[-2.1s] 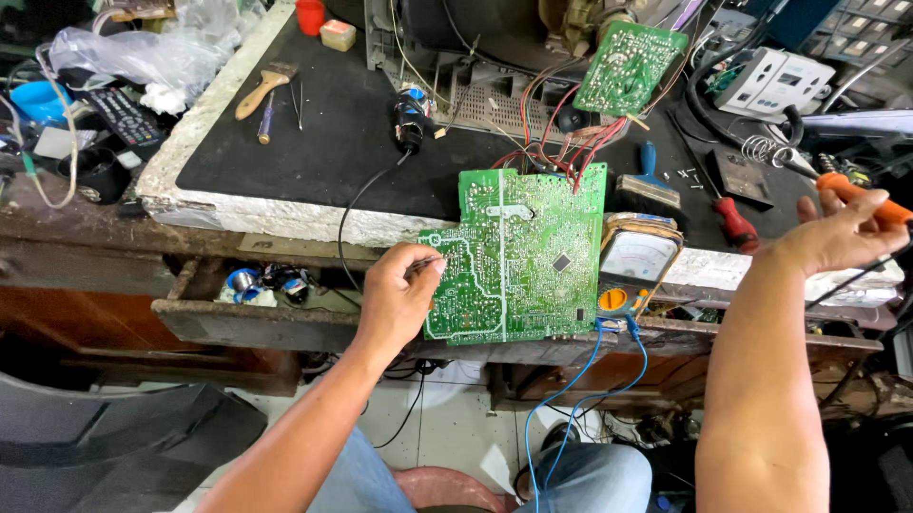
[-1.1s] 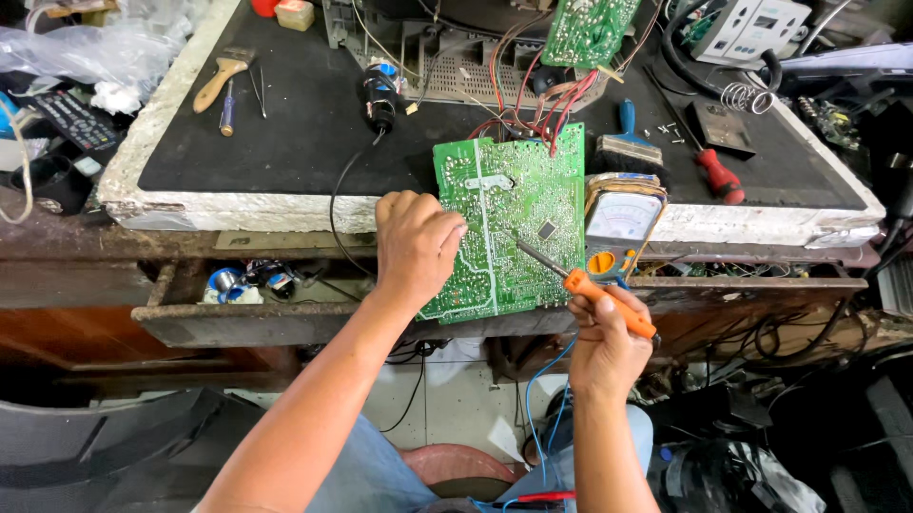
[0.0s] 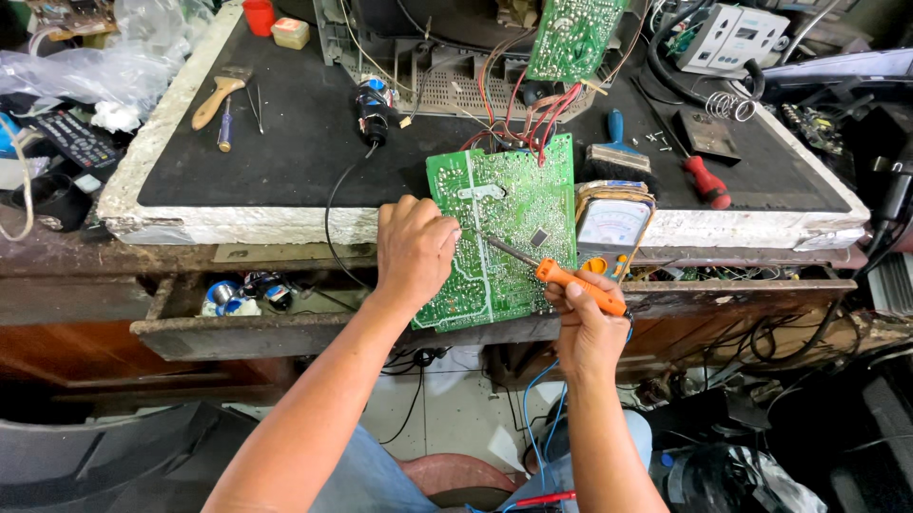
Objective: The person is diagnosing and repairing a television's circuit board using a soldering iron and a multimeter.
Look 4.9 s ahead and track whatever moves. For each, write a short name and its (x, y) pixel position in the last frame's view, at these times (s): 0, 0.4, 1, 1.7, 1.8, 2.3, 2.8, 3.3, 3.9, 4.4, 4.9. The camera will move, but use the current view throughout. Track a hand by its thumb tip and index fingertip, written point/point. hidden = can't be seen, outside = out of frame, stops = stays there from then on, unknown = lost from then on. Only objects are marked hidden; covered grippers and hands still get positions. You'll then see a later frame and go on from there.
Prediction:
orange-handled soldering iron: (552, 272) (553, 273) (555, 264) (555, 261) (555, 261) (576, 264) (570, 271) (569, 277) (570, 277) (567, 282) (560, 281)
left hand: (458, 230)/(452, 236) (457, 230)/(451, 238) (454, 227)/(449, 239) (456, 228)/(454, 232) (457, 229)/(454, 232) (458, 230)/(451, 235) (454, 234)/(454, 236) (444, 253)/(449, 238) (443, 249)/(464, 236) (444, 238)/(448, 241) (452, 234)/(446, 242)
right hand: (572, 287)/(582, 276) (571, 291)/(581, 277) (577, 283)/(586, 268) (577, 281)/(586, 265) (576, 281)/(586, 265) (604, 284)/(610, 269) (594, 290)/(602, 275) (594, 297)/(602, 281) (595, 297)/(603, 282) (595, 301)/(601, 287) (583, 300)/(591, 287)

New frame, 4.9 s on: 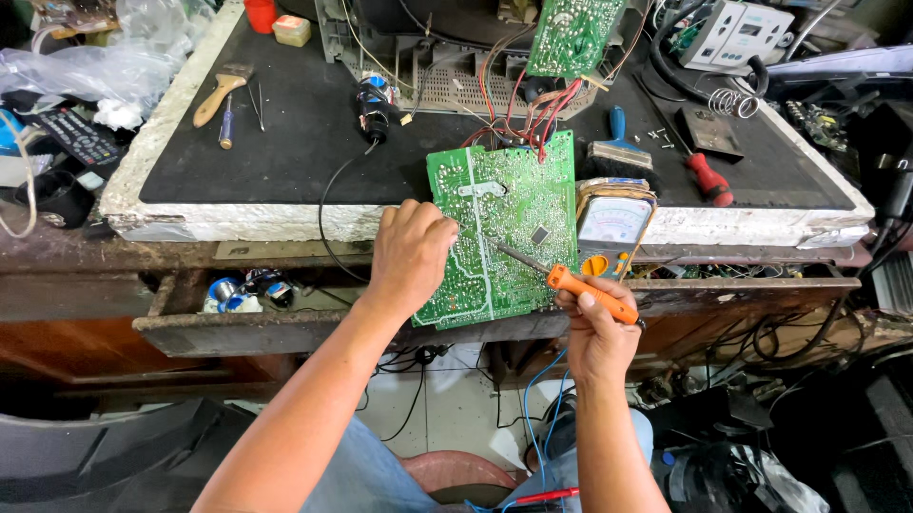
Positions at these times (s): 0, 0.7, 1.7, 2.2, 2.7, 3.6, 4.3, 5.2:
orange-handled soldering iron: (562, 278) (555, 275) (557, 274) (554, 275) (556, 274) (563, 254) (595, 268) (584, 277)
right hand: (586, 297)/(594, 284) (577, 295)/(586, 282) (581, 294)/(588, 281) (577, 294)/(586, 281) (576, 295)/(586, 281) (588, 261)/(595, 248) (621, 289)/(630, 274) (610, 300)/(617, 284)

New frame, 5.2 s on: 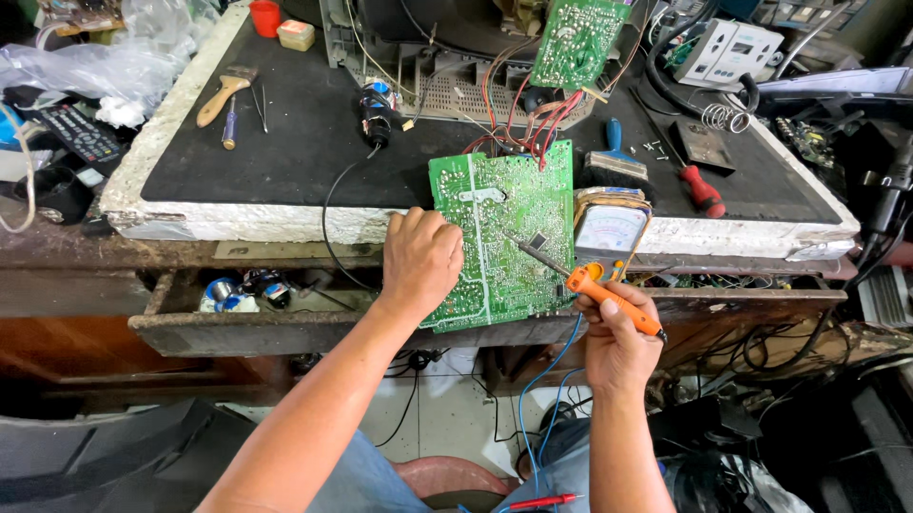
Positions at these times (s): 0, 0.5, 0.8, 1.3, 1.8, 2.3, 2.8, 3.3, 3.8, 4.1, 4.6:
orange-handled soldering iron: (581, 282) (563, 278) (556, 272) (564, 268) (558, 278) (551, 283) (544, 285) (545, 284) (539, 272) (535, 268) (531, 260)
left hand: (452, 237)/(449, 246) (437, 253)/(453, 252) (438, 256)/(437, 253) (355, 254)/(352, 259) (359, 256)/(355, 262) (354, 257)/(351, 262) (347, 254)/(339, 272) (354, 257)/(344, 274) stops
right hand: (606, 305)/(614, 290) (585, 301)/(596, 285) (576, 297)/(588, 280) (596, 294)/(596, 273) (584, 300)/(589, 287) (570, 310)/(581, 296) (563, 311)/(576, 298) (565, 310)/(577, 297) (556, 300)/(570, 285) (552, 297)/(565, 282) (547, 288)/(562, 273)

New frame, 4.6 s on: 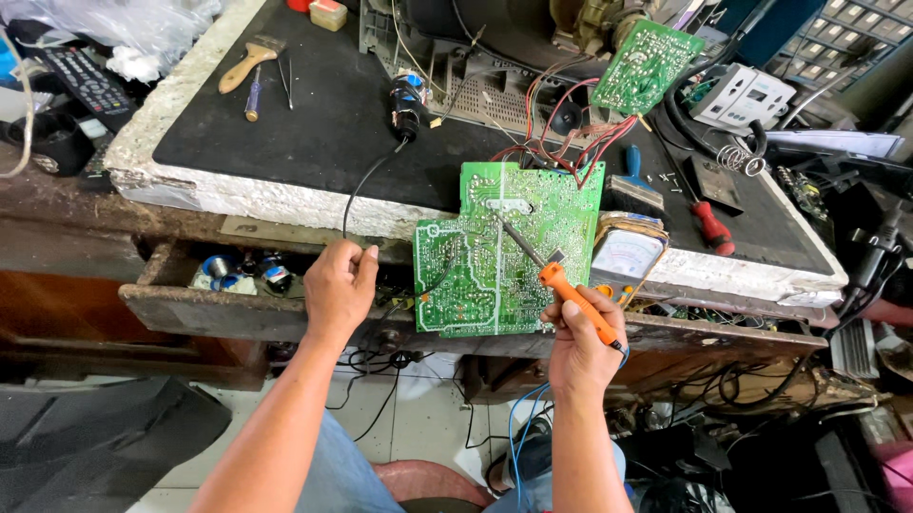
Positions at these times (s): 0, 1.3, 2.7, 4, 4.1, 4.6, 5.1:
orange-handled soldering iron: (553, 275) (545, 271) (547, 272) (543, 284) stops
right hand: (567, 305)/(583, 292) (561, 299)/(573, 286) (562, 302)/(575, 287) (556, 315)/(570, 299) stops

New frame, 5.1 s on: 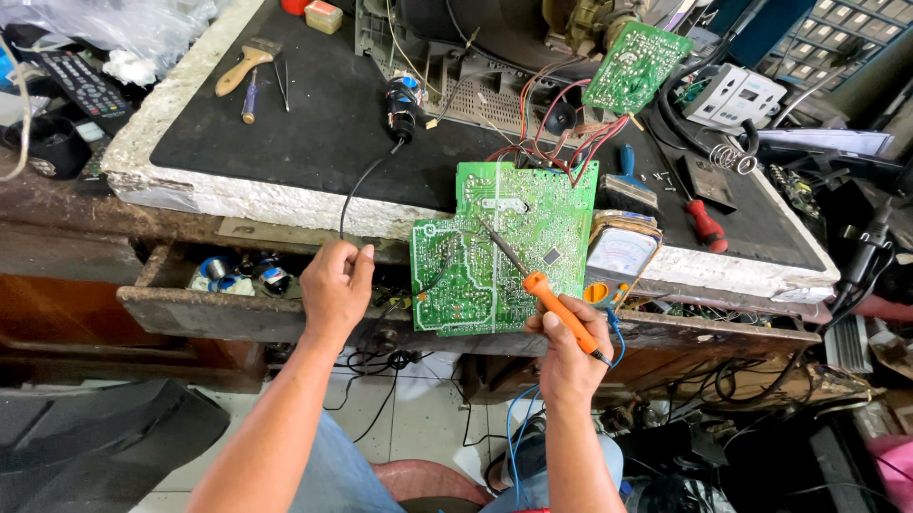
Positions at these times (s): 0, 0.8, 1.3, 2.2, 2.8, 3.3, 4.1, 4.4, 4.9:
orange-handled soldering iron: (536, 286) (537, 285) (537, 285) (540, 283) (542, 284) (543, 284) stops
left hand: (369, 250)/(356, 272) (455, 190)/(458, 175) (460, 195)/(461, 170) (456, 197)/(460, 169) (451, 200)/(455, 194) (452, 204)/(459, 196) (450, 200)/(455, 192) (452, 202)/(460, 199) (455, 200)/(457, 203)
right hand: (549, 317)/(564, 299) (546, 318)/(562, 302) (546, 318)/(563, 302) (550, 317)/(567, 301) (553, 315)/(571, 299) (555, 317)/(570, 301) (560, 318)/(577, 302) (571, 319)/(585, 304) (564, 316)/(578, 301)

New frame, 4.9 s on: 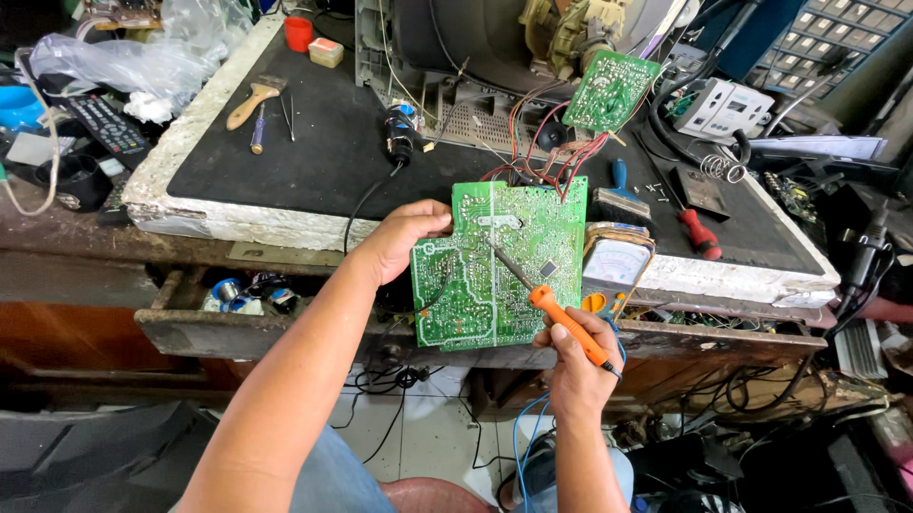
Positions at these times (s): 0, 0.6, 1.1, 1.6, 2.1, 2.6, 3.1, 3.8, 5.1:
orange-handled soldering iron: (544, 298) (545, 296) (441, 123) (448, 117) (449, 140) (455, 137) (455, 137) (457, 138) (458, 150)
large green circuit board: (506, 265) (503, 264) (478, 258) (472, 258) (494, 272) (504, 278) (508, 279) (508, 283) (505, 296)
left hand: (450, 220)/(452, 222) (403, 247)/(411, 247) (415, 253)/(417, 246) (425, 251)/(426, 245) (427, 258)/(425, 251) (472, 241)/(481, 241) (471, 255)/(473, 255) (463, 256)/(473, 254) (469, 268)/(465, 270)
right hand: (558, 328)/(571, 313) (548, 361)/(563, 320) (445, 188)/(430, 161) (447, 179)/(440, 154) (460, 194)/(449, 170) (471, 188)/(454, 171) (470, 185)/(455, 175) (469, 191)/(459, 180) (471, 198)/(455, 188)

